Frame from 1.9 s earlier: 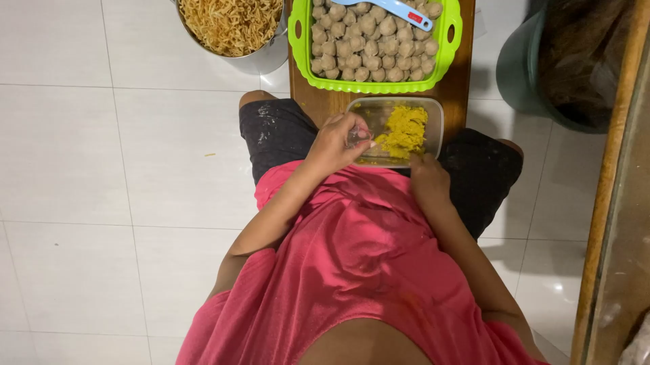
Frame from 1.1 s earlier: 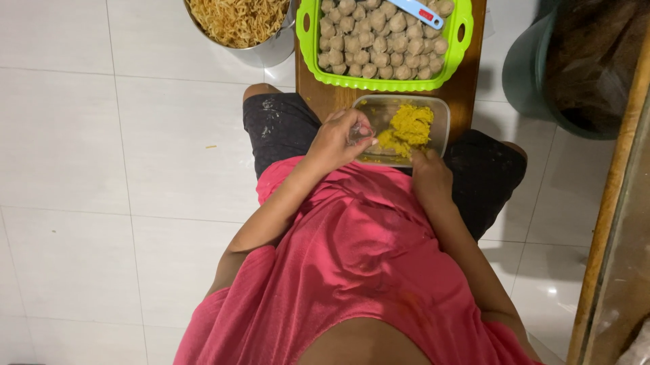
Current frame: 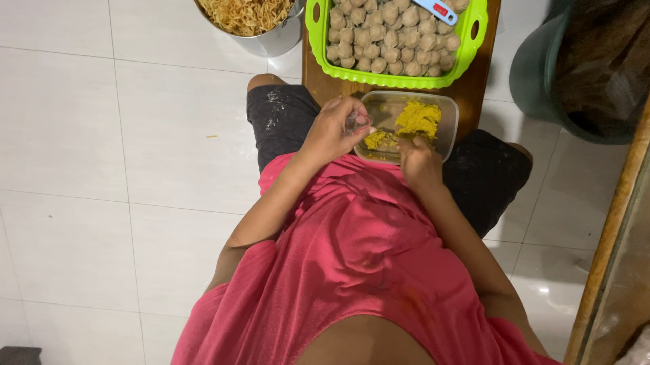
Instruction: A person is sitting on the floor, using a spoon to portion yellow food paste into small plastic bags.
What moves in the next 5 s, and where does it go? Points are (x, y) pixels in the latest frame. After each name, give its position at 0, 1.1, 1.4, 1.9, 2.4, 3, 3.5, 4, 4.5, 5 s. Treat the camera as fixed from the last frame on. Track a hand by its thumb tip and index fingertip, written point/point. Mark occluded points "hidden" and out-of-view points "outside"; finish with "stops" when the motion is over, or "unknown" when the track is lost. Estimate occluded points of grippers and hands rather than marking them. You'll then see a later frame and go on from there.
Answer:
small metal spoon: (392, 135) (386, 146) (381, 150) (393, 143) (417, 139) (422, 154) (424, 147) (424, 146) (429, 147) (416, 148)
small clear zip bag with yellow paste: (355, 123) (351, 122) (347, 122) (348, 124) (377, 127) (403, 141) (419, 148) (415, 140) (409, 138) (414, 145)
left hand: (374, 131)/(364, 114) (368, 129)/(360, 112) (363, 127)/(356, 112) (365, 130)/(357, 115) (386, 144)/(386, 118) (401, 154)/(416, 126) (417, 163)/(434, 131) (416, 152)/(430, 114) (411, 148)/(422, 112) (414, 155)/(436, 121)
right hand: (400, 148)/(400, 143) (395, 150)/(395, 150) (392, 146)/(387, 146) (406, 146)/(405, 141) (445, 149)/(439, 141) (438, 157)/(431, 149) (430, 147)/(432, 141) (440, 141)/(439, 144) (445, 150)/(452, 150) (428, 144)/(430, 140)

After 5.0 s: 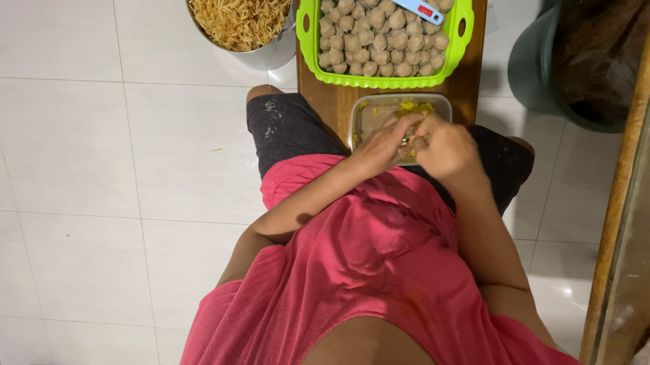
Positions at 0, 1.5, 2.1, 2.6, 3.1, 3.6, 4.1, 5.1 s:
small metal spoon: (408, 142) (434, 153) (434, 153) (416, 147) (418, 145) (383, 151) (388, 149) (408, 146)
small clear zip bag with yellow paste: (406, 139) (355, 126) (355, 126) (354, 125) (354, 125) (354, 126) (352, 124) (400, 149)
left hand: (408, 150)/(425, 114) (373, 130)/(368, 119) (373, 130)/(369, 119) (373, 131)/(370, 119) (374, 131)/(368, 119) (372, 132)/(368, 121) (372, 130)/(366, 113) (396, 157)/(405, 141)
right hand: (420, 137)/(422, 134) (441, 161)/(444, 166) (440, 161)/(443, 167) (425, 155)/(429, 156) (422, 154)/(426, 154) (392, 150)/(389, 149) (403, 151)/(401, 145) (415, 152)/(414, 147)

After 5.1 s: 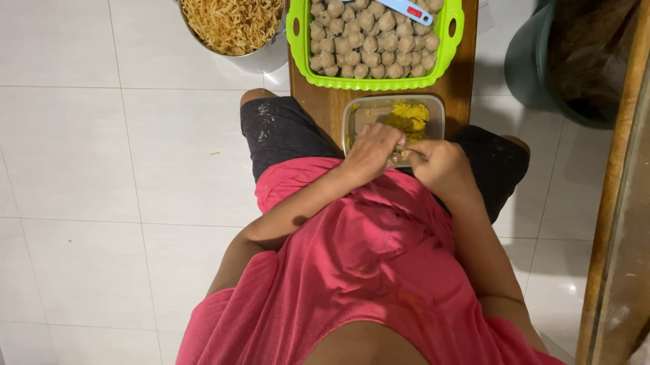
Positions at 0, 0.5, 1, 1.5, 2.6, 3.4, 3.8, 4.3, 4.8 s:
small metal spoon: (401, 149) (406, 150) (431, 128) (417, 140) (399, 139) (375, 150) (373, 155) (418, 138) (402, 149)
small clear zip bag with yellow paste: (394, 152) (388, 148) (366, 131) (350, 124) (347, 122) (347, 122) (347, 123) (363, 131) (382, 141)
left hand: (391, 160)/(399, 143) (383, 152)/(389, 135) (386, 131)/(376, 116) (370, 127)/(365, 110) (365, 124)/(360, 108) (365, 124)/(360, 108) (365, 124)/(358, 111) (378, 142)/(375, 123) (381, 151)/(389, 128)
right hand: (408, 154)/(407, 150) (422, 157)/(425, 152) (444, 142)/(444, 133) (419, 151)/(420, 144) (405, 155)/(405, 150) (384, 152)/(379, 150) (385, 156)/(381, 153) (435, 143)/(430, 139) (414, 155)/(410, 148)

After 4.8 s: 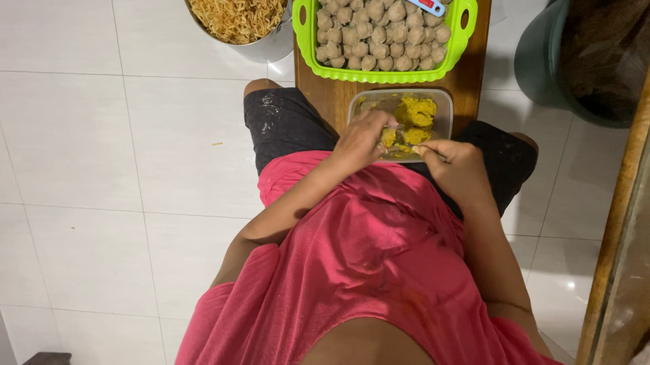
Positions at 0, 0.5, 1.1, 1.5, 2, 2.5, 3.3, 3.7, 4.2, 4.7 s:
small metal spoon: (407, 145) (398, 144) (447, 121) (435, 144) (420, 146) (423, 146) (455, 168) stops
small clear zip bag with yellow paste: (387, 136) (392, 143) (375, 136) (376, 126) (383, 131) (396, 138) (415, 150) (442, 152) (450, 159) (448, 159)
left hand: (385, 147)/(394, 123) (393, 151)/(400, 129) (391, 132)/(388, 110) (379, 110)/(393, 110) (394, 117)/(394, 109) (406, 130)/(406, 122) (423, 146)/(420, 134) (449, 143)/(447, 133) (461, 153)/(463, 143) (461, 152)/(463, 142)
right hand: (420, 152)/(416, 144) (413, 151)/(413, 148) (470, 138)/(465, 129) (444, 160)/(443, 150) (431, 167)/(433, 152) (437, 151)/(458, 130) (434, 149)/(437, 146) (462, 148)/(458, 144) (462, 155)/(466, 153) (465, 156)/(467, 154)

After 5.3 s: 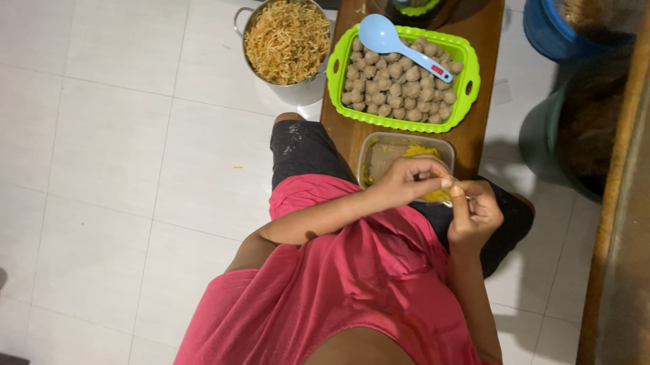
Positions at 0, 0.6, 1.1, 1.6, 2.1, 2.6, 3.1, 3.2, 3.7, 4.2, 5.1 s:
small clear zip bag with yellow paste: (439, 191) (439, 190) (442, 191) (443, 190) (451, 179) (449, 177) (444, 182) (444, 182) (449, 178) (451, 182) (451, 186)
left hand: (449, 185)/(453, 180) (448, 183)/(451, 174) (448, 186)/(452, 180) (449, 183)/(452, 180) (467, 172)/(467, 166) (456, 170)/(459, 163) (455, 171)/(458, 165) (455, 170)/(458, 166) (450, 168)/(453, 164) (445, 174)/(447, 165) (454, 182)/(454, 179)
right hand: (456, 189)/(456, 191) (451, 187)/(454, 184) (454, 186)/(457, 185) (455, 186)/(456, 187) (464, 169)/(471, 169) (463, 169)/(468, 171) (459, 171)/(463, 173) (459, 172)/(462, 176) (479, 179)/(480, 182) (483, 183)/(486, 185) (476, 183)/(479, 184)

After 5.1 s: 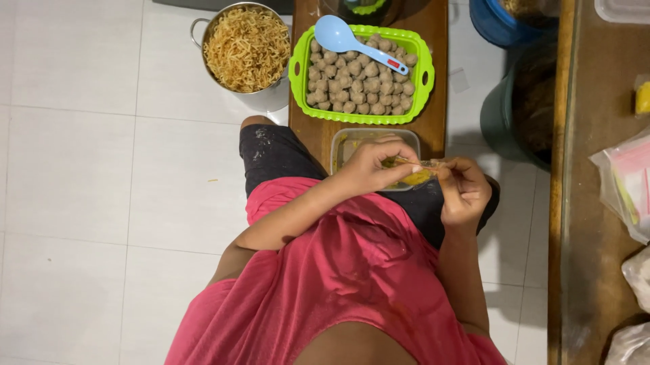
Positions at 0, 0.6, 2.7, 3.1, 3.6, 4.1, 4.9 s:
small clear zip bag with yellow paste: (419, 172) (424, 172) hidden outside outside hidden hidden
small empty clear zip bag: hidden hidden hidden hidden outside (458, 130) (386, 164)
left hand: (420, 168)/(419, 165) (431, 162)/(432, 160) unknown
right hand: (441, 167)/(444, 168) (433, 161)/(432, 165) (614, 199)/(619, 194) (622, 196)/(626, 192) (610, 197)/(611, 198) (460, 168)/(466, 159) (395, 182)/(393, 179)

